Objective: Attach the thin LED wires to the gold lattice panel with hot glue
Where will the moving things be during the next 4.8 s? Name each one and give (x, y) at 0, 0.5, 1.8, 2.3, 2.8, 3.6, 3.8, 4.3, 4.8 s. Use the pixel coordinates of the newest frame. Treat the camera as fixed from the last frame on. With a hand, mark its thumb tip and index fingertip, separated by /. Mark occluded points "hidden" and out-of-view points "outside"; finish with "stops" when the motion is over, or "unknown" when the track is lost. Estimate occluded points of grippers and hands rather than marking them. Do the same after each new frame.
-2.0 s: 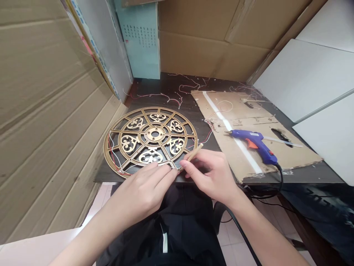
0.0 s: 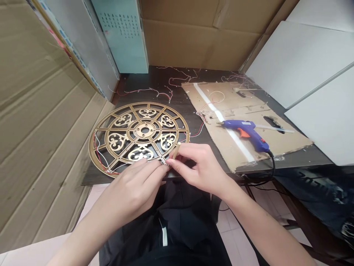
thin wooden stick: (175, 151) (180, 150) (181, 159) (183, 158) (181, 157) (168, 155) (174, 146) (177, 148) (173, 153)
right hand: (168, 161)/(173, 169) (171, 159)/(172, 164) (171, 165)/(174, 170) (172, 164)/(175, 170) (171, 165)/(174, 170) (167, 160)/(180, 170) (167, 157)/(179, 167) (168, 157)/(178, 168) (165, 162)/(172, 171)

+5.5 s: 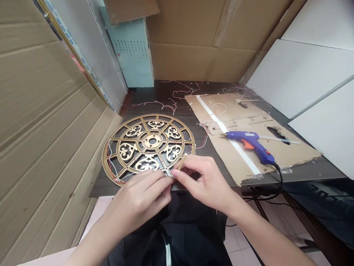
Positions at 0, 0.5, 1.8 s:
thin wooden stick: (180, 163) (186, 172) (188, 168)

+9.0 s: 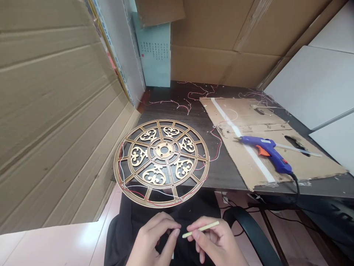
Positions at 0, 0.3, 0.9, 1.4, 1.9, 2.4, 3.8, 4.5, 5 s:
thin wooden stick: (201, 230) (201, 233) (197, 246) (197, 247) (196, 248) (199, 245) (200, 250) (199, 251) (200, 254)
left hand: (177, 230)/(182, 232) (184, 241)/(183, 247) (185, 234)/(183, 239) (186, 233)/(175, 245) (184, 235)/(173, 244) (186, 235)/(177, 247) (186, 240)/(178, 251) (179, 248)/(174, 255) (180, 250)/(175, 255)
right hand: (193, 230)/(187, 231) (190, 236)/(186, 235) (191, 238)/(191, 248) (190, 238)/(191, 251) (190, 239)/(189, 250) (190, 238)/(193, 252) (190, 244)/(194, 259) (187, 247)/(192, 260) (189, 249)/(191, 260)

